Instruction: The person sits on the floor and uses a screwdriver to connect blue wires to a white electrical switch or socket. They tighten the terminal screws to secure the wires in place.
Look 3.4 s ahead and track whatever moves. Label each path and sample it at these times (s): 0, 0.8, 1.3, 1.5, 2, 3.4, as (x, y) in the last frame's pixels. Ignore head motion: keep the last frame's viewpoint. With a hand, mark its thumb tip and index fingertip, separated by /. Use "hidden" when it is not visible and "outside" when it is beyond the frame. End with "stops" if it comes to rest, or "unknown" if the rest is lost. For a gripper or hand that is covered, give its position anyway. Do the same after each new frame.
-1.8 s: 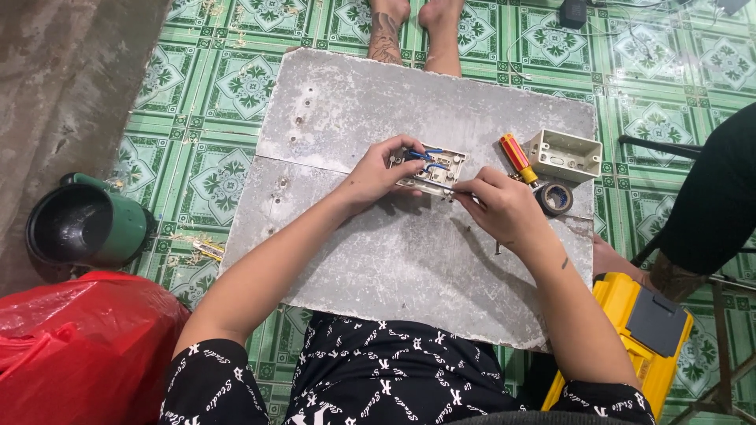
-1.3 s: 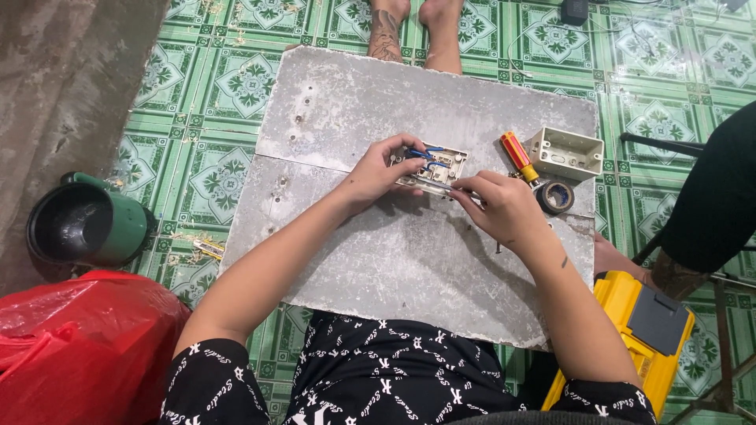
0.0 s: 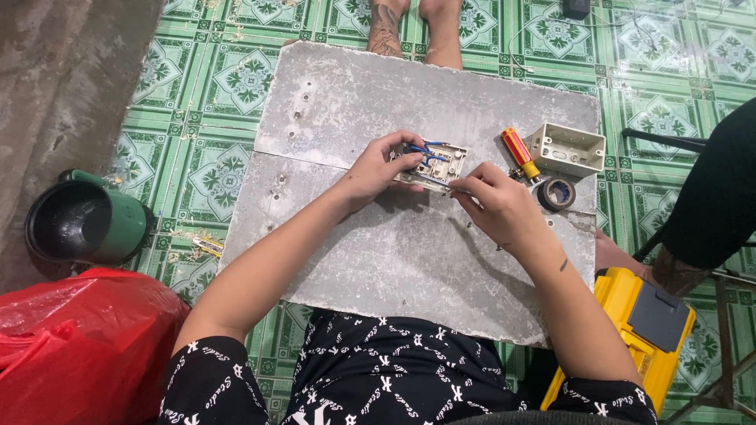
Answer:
left hand: (424, 158)/(426, 146) (425, 162)/(427, 149) (429, 162)/(430, 149) (430, 164)/(431, 150) (425, 159)/(427, 147) (434, 170)/(434, 161)
right hand: (460, 192)/(456, 187) (455, 194)/(453, 188) (457, 193)/(456, 192) (455, 193)/(454, 192) (450, 197)/(449, 190) (451, 201)/(456, 206)

